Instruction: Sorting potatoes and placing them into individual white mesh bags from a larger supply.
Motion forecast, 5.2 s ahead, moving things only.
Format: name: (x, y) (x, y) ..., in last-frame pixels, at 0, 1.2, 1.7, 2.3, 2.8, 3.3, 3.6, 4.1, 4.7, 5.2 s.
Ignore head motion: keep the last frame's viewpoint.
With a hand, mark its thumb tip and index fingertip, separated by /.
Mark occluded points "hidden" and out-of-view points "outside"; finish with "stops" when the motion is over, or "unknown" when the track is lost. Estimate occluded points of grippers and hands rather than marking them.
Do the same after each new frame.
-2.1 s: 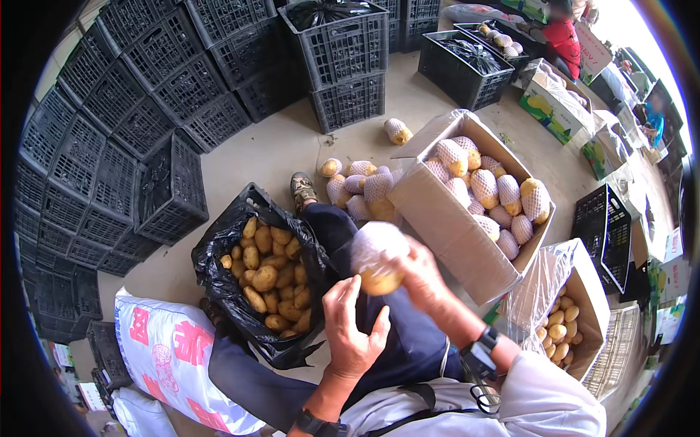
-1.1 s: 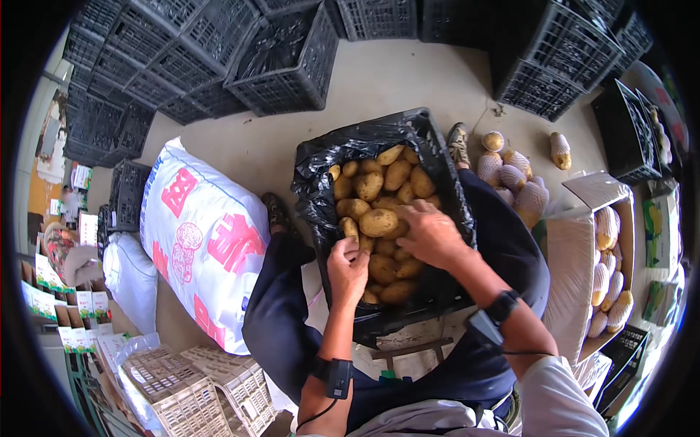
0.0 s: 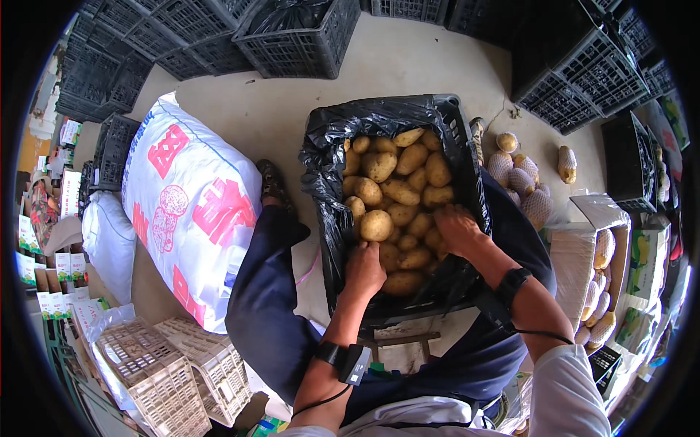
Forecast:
large yellow potato: hidden hidden hidden (399, 272) (419, 275) (433, 280) (428, 281) (352, 334) (356, 390) (428, 385)
white foam net sleeve: hidden hidden hidden hidden hidden hidden hidden (252, 312) (345, 355) (432, 354)
left hand: (375, 263)/(378, 245) (380, 257)/(383, 246) (375, 259)/(382, 249) (393, 292)/(388, 258) (254, 296)/(252, 291) (258, 271)/(256, 270) (258, 276)/(258, 275) (251, 323)/(248, 315) (318, 362)/(324, 347) (402, 346)/(414, 334)
right hand: (446, 237)/(440, 218) (459, 230)/(438, 234) (425, 258)/(427, 244) (401, 302)/(395, 251) (423, 273)/(411, 260) (433, 277)/(422, 266) (427, 280)/(416, 267) (356, 373)/(338, 308) (367, 413)/(345, 373) (466, 394)/(420, 372)

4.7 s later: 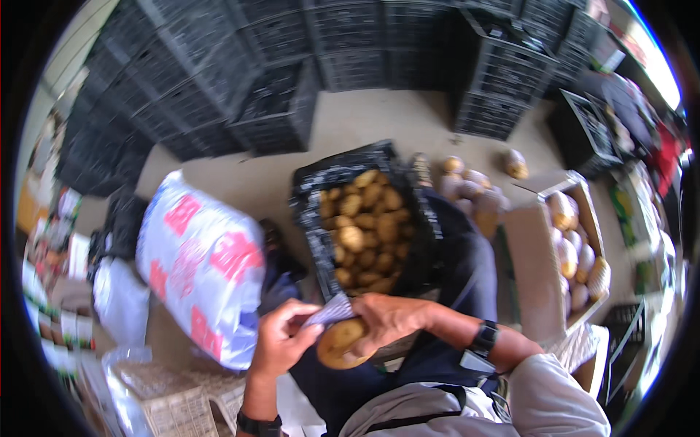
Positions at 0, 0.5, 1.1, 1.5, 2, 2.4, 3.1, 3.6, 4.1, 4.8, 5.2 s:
large yellow potato: (345, 343) (409, 337) (493, 278) (594, 275) (574, 284) stops
white foam net sleeve: (330, 311) (402, 306) (497, 280) (594, 274) (575, 284) stops
large yellow potato: (387, 227) (387, 227) (387, 227) (387, 227) (387, 227) (387, 227) (387, 227) (387, 227) (387, 227) (392, 230) (401, 234)
left hand: (312, 323)/(316, 312) (377, 309)/(387, 302) (491, 322)/(503, 301) (432, 303)/(435, 285) (396, 291)/(396, 276) (361, 286)/(358, 273) (373, 278)/(372, 266) (380, 277)/(376, 263) (266, 319)/(260, 311) (282, 335)/(274, 332) (278, 320)/(271, 321)
right hand: (355, 357)/(334, 332) (438, 330)/(397, 327) (513, 273)/(486, 263) (585, 287)/(602, 273) (553, 284)/(564, 275) (492, 283)/(499, 267) (469, 278)/(489, 266) (477, 277)/(492, 269) (478, 245)/(484, 229) (402, 235)/(390, 212) (405, 242)/(403, 220)

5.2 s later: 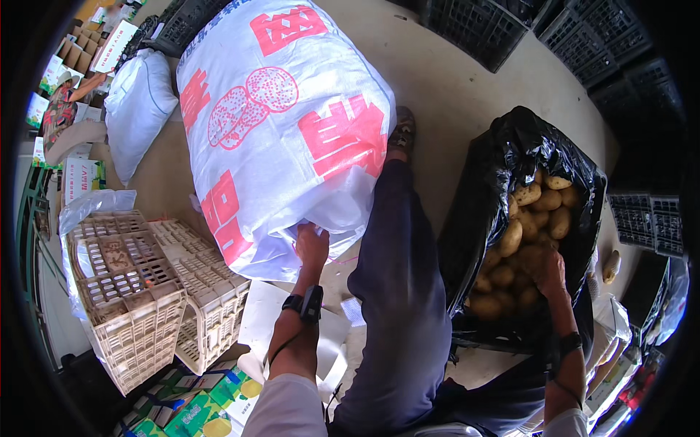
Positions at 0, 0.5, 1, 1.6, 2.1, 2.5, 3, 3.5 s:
large yellow potato: (533, 260) (544, 292) (498, 431) (503, 425) (524, 399) (565, 374) (586, 423) (564, 419)
white foam net sleeve: hidden (327, 270) (418, 337) (506, 373) (534, 364) (552, 367) (574, 413) (561, 410)
left hand: (326, 230)/(316, 223) (317, 286)/(312, 282) (384, 358)/(383, 348) (504, 345)/(500, 339) (532, 358)/(530, 354) (534, 387)/(551, 384) (529, 386)/(549, 378) (480, 315)/(482, 289)
right hand: (525, 267)/(540, 244) (544, 288)/(549, 266) (480, 423)/(491, 362) (510, 416)/(487, 387) (532, 390)/(515, 376) (557, 368)/(552, 340) (567, 423)/(580, 414) (557, 409)/(562, 408)

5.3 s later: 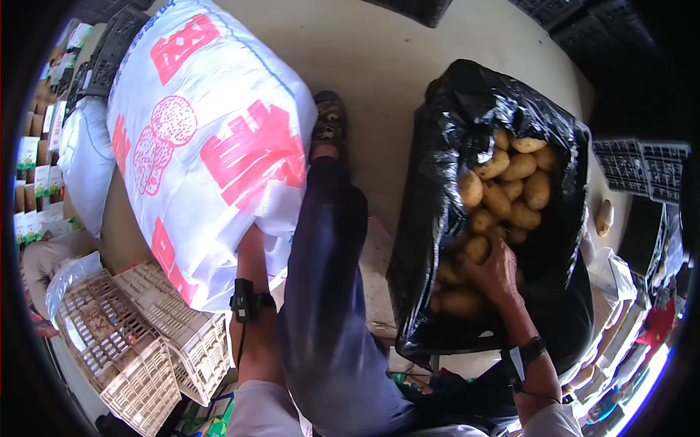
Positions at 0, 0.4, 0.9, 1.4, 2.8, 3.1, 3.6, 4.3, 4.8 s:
oblong yellow potato: (476, 250) (489, 279) (489, 427) outside (569, 363) (599, 340) (616, 312) (609, 333) hidden
white foam net sleeve: hidden (274, 268) (322, 352) (458, 418) (561, 360) (594, 340) (614, 312) (609, 333) hidden
long potato in foam net: (578, 264) (578, 264) (578, 264) (578, 264) (578, 264) (578, 264) (578, 264) (571, 246) (641, 318)
left hand: (243, 205)/(245, 204) (264, 273)/(269, 271) (310, 389)/(303, 369) (434, 436)/(463, 427) (541, 394)/(560, 389) (538, 377)/(553, 361) (476, 309)/(473, 292) (461, 320)/(464, 308) (458, 308)/(458, 295)
right hand: (463, 260)/(491, 234) (513, 263)/(485, 263) outside/(490, 388) outside/(500, 418) (571, 362)/(559, 340) (605, 359)/(606, 346) (617, 318)/(625, 313) (566, 241)/(580, 253) (640, 317)/(645, 309)

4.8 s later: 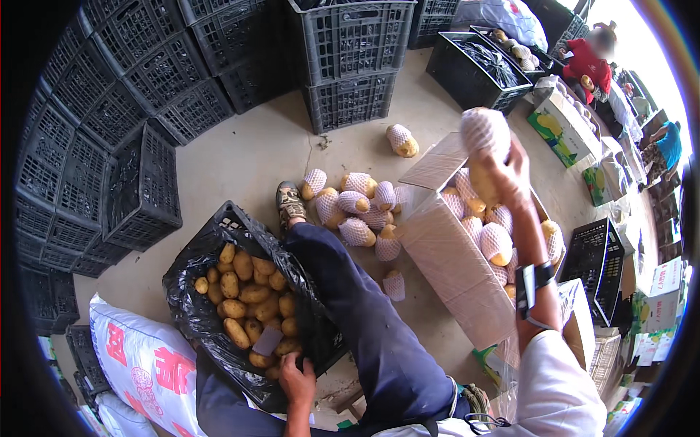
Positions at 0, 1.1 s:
long potato in foam net: (486, 151) (492, 171)
right hand: (480, 156)/(492, 130) (349, 233)/(366, 219)

